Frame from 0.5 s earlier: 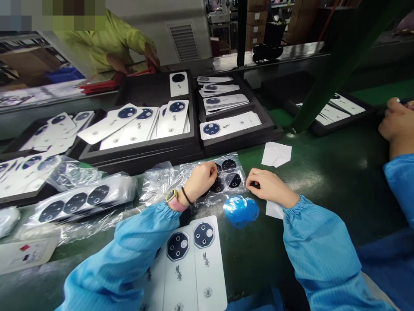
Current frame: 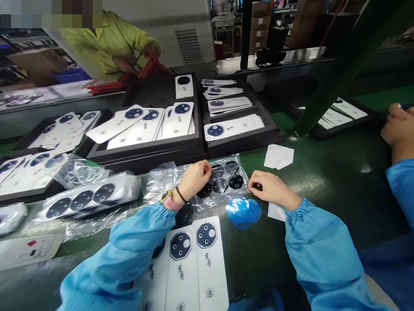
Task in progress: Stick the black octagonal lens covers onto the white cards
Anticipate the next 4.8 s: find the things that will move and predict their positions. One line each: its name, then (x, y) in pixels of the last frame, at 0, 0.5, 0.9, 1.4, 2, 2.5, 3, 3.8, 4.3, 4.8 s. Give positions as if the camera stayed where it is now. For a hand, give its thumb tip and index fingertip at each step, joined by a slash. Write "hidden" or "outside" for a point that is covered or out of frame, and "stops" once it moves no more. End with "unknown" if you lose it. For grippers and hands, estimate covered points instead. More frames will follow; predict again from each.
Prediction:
clear plastic cover film: (217, 175) (217, 176) (216, 177) (212, 179) (191, 186) (158, 179) (163, 184) (172, 191) (172, 192) (176, 193)
left hand: (209, 170)/(210, 172) (221, 169)/(219, 163) (232, 167)/(228, 165) (216, 167)/(210, 167) (181, 168)/(179, 173) (126, 174)/(122, 181) unknown
right hand: (252, 187)/(251, 192) (231, 183)/(227, 175) (226, 188)/(230, 164) (226, 188)/(232, 164) (225, 187)/(232, 164) (224, 187)/(232, 164) (223, 188)/(232, 164) stops

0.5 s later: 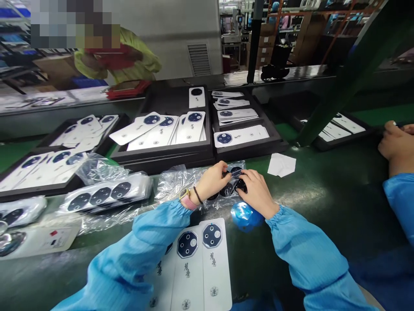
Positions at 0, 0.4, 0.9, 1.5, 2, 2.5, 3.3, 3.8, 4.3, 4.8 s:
clear plastic cover film: (224, 180) (222, 181) (219, 182) (199, 188) (171, 180) (176, 184) (181, 191) (182, 193) (184, 194) (182, 198)
left hand: (229, 173)/(227, 168) (239, 172)/(234, 171) (223, 172)/(218, 171) (193, 171)/(191, 175) (149, 173)/(146, 179) unknown
right hand: (238, 187)/(234, 179) (232, 191)/(237, 170) (232, 191)/(238, 169) (232, 191)/(238, 169) (231, 191)/(239, 169) (230, 191)/(239, 169) (228, 190)/(236, 170) stops

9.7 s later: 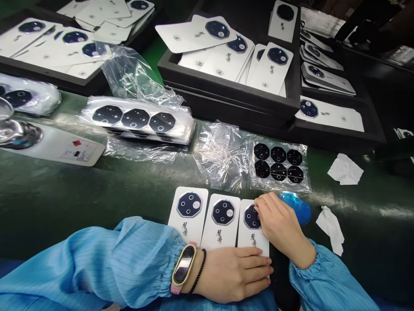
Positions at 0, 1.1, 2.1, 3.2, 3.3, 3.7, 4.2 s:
right hand: (260, 202)/(255, 210) (257, 199)/(252, 200) (256, 200)/(252, 204) (255, 202)/(251, 208) (255, 202)/(251, 205) (256, 199)/(251, 204) (254, 201)/(252, 207)

